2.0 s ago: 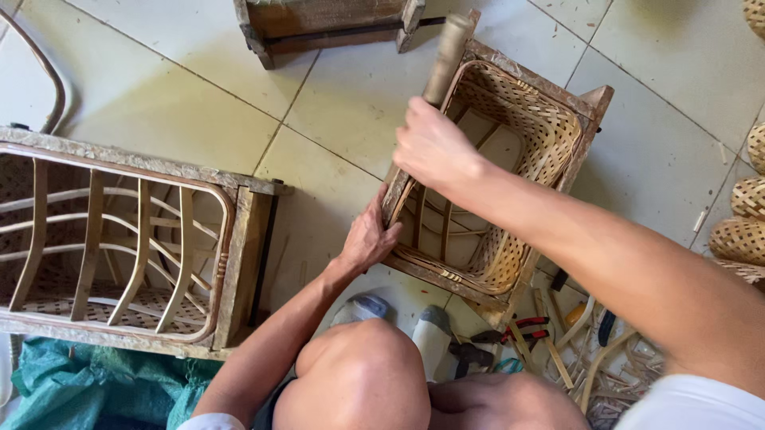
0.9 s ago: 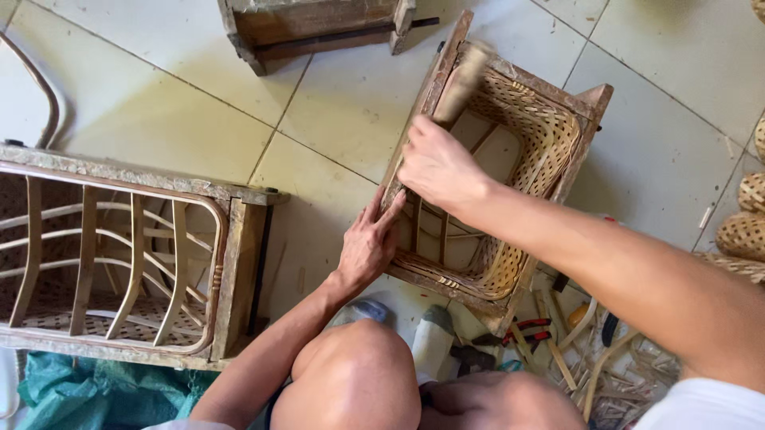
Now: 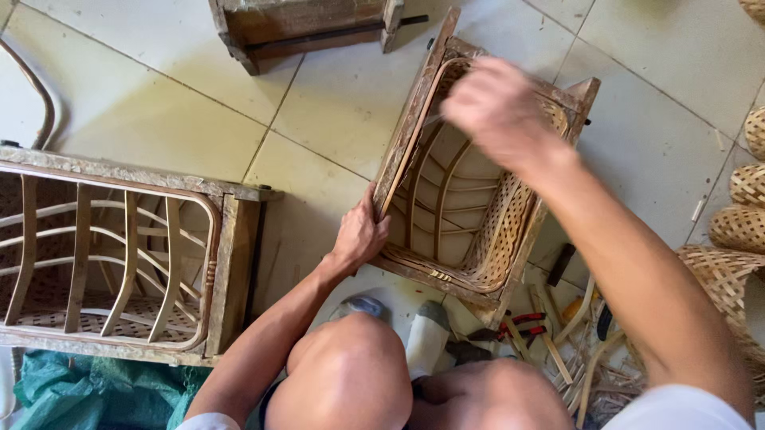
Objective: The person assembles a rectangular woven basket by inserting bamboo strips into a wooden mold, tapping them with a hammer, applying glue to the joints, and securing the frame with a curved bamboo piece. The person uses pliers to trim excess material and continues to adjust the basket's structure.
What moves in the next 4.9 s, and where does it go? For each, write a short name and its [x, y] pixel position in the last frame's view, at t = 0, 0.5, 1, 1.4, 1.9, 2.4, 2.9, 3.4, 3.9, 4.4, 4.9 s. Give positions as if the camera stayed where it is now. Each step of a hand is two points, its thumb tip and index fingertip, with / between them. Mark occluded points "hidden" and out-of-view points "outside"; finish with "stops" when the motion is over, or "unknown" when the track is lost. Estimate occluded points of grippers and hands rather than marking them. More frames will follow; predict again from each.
wooden-handled knife: [480, 102] [563, 104] [566, 20] [562, 24] [536, 60] [495, 38] [406, 12] [496, 39] [647, 169] [635, 129] [640, 110]
wooden mold with woven basket: [476, 177] [459, 185] [465, 179] [467, 178] [461, 181] [459, 177] [466, 175] [463, 179] [459, 179] [455, 183] [450, 179]
left hand: [385, 219]/[371, 180] [417, 189]/[374, 143] [402, 167]/[385, 143] [406, 167]/[388, 137] [410, 162]/[409, 119] [409, 161]/[410, 119] [424, 164]/[379, 114] [399, 169]/[388, 141] [396, 167]/[381, 146] [394, 168]/[380, 146] [390, 171]/[375, 152]
right hand: [447, 92]/[460, 111] [519, 90]/[519, 82] [509, 49]/[514, 49] [514, 44]/[517, 42] [488, 75]/[486, 85] [459, 76]/[469, 81] [398, 48]/[408, 53] [490, 35]/[491, 56] [608, 142]/[609, 141] [597, 118]/[589, 122] [588, 114]/[589, 120]

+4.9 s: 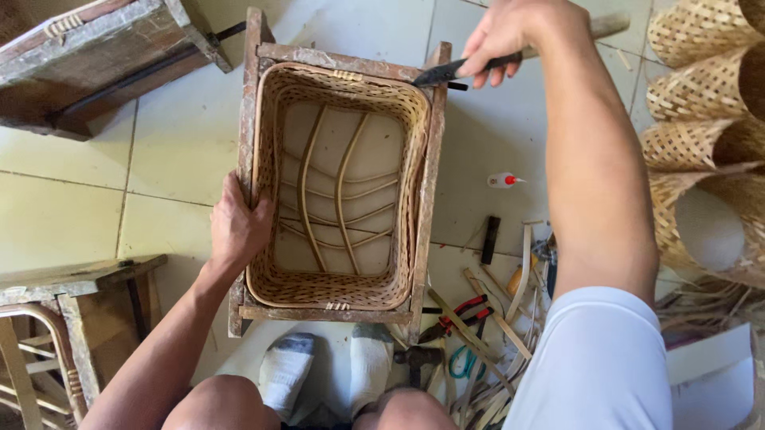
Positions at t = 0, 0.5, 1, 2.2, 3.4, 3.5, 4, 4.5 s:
wooden-handled knife: [521, 54] [482, 209] [478, 219] [476, 372] [460, 370] [459, 375] [437, 398] [346, 257]
wooden mold with woven basket: [341, 185] [340, 190] [347, 172] [349, 167] [343, 182] [342, 183] [328, 196] [322, 191]
left hand: [265, 198]/[243, 181] [320, 211]/[306, 168] [443, 207]/[410, 163] [408, 250]/[397, 205] [359, 316]/[368, 290] [359, 317]/[369, 291] [236, 302]/[198, 274] [256, 266]/[219, 232]
right hand: [465, 74]/[471, 80] [467, 173]/[468, 181] [453, 176]/[459, 194] [452, 329]/[446, 331] [436, 332]/[437, 341] [435, 336]/[433, 342] [418, 379]/[415, 345] [315, 271]/[281, 253]

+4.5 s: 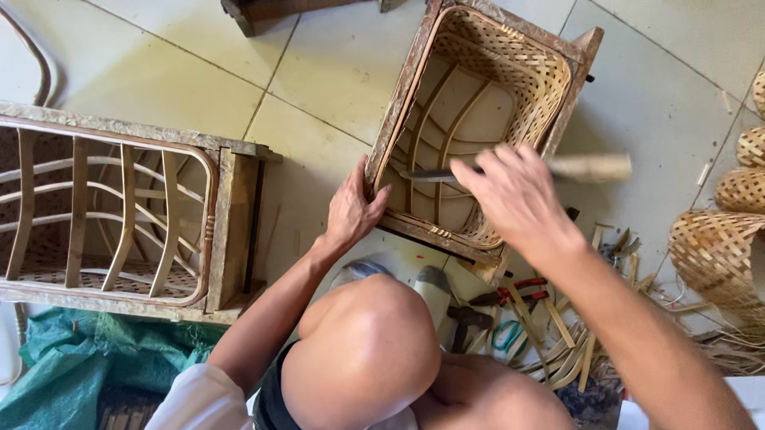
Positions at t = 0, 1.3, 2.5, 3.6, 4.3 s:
wooden-handled knife: [520, 171] [451, 48] hidden hidden hidden
wooden mold with woven basket: [475, 134] [470, 122] [463, 131] [468, 146] [436, 137]
left hand: [388, 189]/[361, 154] [382, 195]/[385, 151] [378, 187]/[360, 151] [412, 252]/[420, 228] outside
right hand: [485, 180]/[458, 161] [423, 98]/[433, 91] outside [520, 264]/[562, 252] [531, 176]/[565, 159]

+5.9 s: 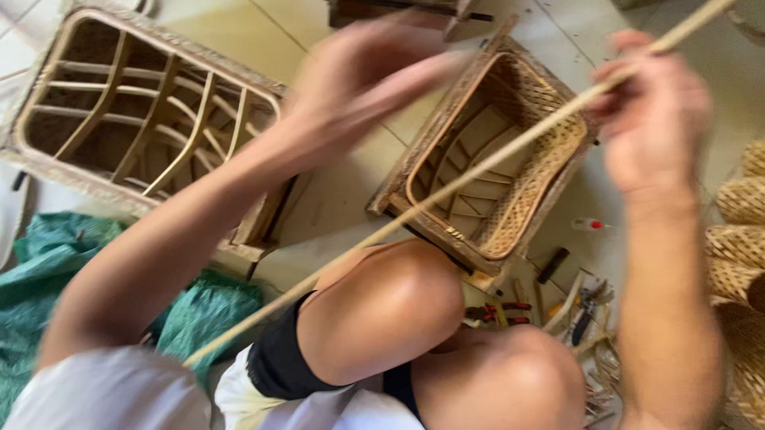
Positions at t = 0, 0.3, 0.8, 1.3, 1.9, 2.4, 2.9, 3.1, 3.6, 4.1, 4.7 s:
wooden mold with woven basket: [493, 161] [493, 161] [493, 161] [493, 161] [493, 161] [493, 161] [493, 161] [493, 161] [501, 160] [498, 164] [482, 176]
long bent bamboo strip: [460, 183] [473, 200] [426, 207] [413, 278] [368, 376] [382, 361] [440, 247] [420, 246] [400, 254] [397, 248] [371, 263]
left hand: [425, 85]/[429, 70] [230, 271]/[233, 316] [209, 276]/[219, 268] outside [543, 102]/[548, 99] [496, 99]/[513, 70] [501, 104]/[526, 52] [486, 120]/[517, 80] [450, 128]/[479, 85] [425, 166]/[439, 115] [418, 233]/[390, 216]
right hand: [639, 68]/[627, 62] outside/[754, 44] unknown

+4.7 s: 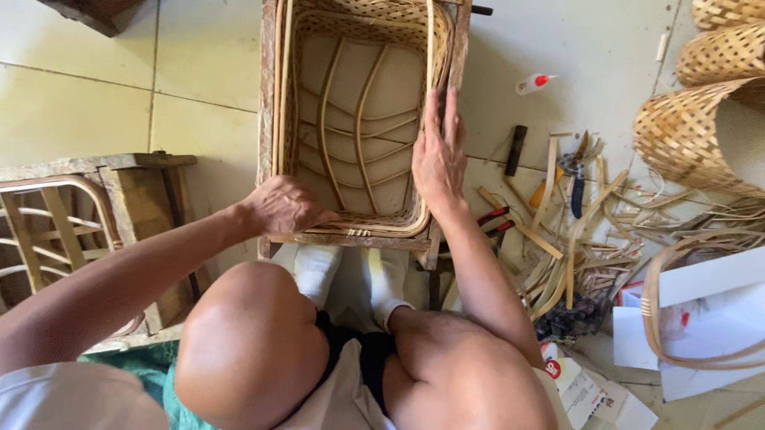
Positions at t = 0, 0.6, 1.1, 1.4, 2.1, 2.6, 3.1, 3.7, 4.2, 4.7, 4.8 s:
wooden mold with woven basket: [359, 113] [355, 109] [357, 118] [360, 124] [349, 123] [351, 127] [347, 139] [353, 137] [345, 141] [367, 120] [376, 113]
long bent bamboo strip: [353, 226] [346, 222] [349, 226] [352, 230] [346, 228] [349, 230] [343, 244] [350, 238] [341, 244] [352, 223] [358, 223]
left hand: [328, 219]/[292, 219] [413, 234]/[414, 228] [386, 111]/[390, 113] outside [376, 16]/[364, 22] [368, 34]/[365, 31] [401, 42]/outside [408, 41]/outside [404, 44]/outside [302, 31]/outside [286, 46]/outside
right hand: [422, 131]/[435, 90] [422, 126]/[433, 86] [416, 131]/[432, 93] [417, 134]/[431, 97] [415, 110]/[462, 78] [425, 73]/[464, 40] [421, 54]/[463, 28] [432, 52]/[447, 40] [425, 61]/[442, 44] [293, 210]/[292, 204] [290, 217]/[289, 212]

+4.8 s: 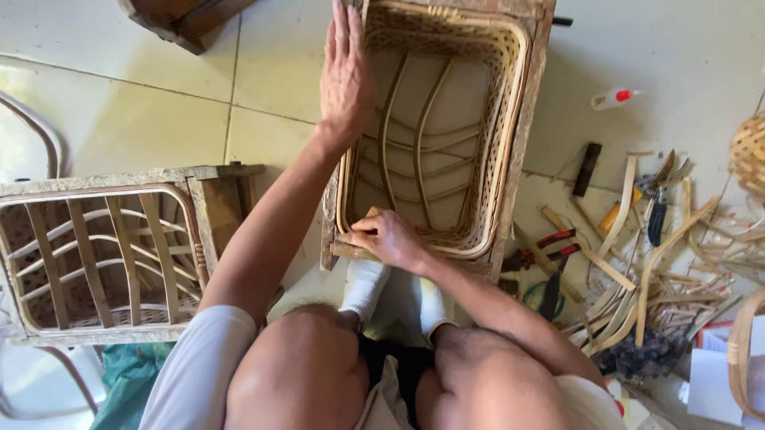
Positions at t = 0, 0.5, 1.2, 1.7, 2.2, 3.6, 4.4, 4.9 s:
wooden mold with woven basket: [435, 134] [435, 130] [422, 142] [421, 136] [417, 141] [420, 141] [421, 140] [419, 132]
left hand: [347, 73]/[346, 12] [350, 84]/[352, 20] [345, 87]/[336, 25] [356, 71]/[325, 22] [365, 60]/[310, 15] [353, 40]/[334, 36] [356, 43]/[329, 14] [411, 33]/[427, 17]
right hand: [349, 241]/[348, 234] [348, 259]/[357, 222] [386, 12]/outside [389, 21]/[400, 23] [395, 24]/[402, 30] [462, 39]/[464, 25] [463, 22]/[471, 24] [462, 18]/[469, 16]

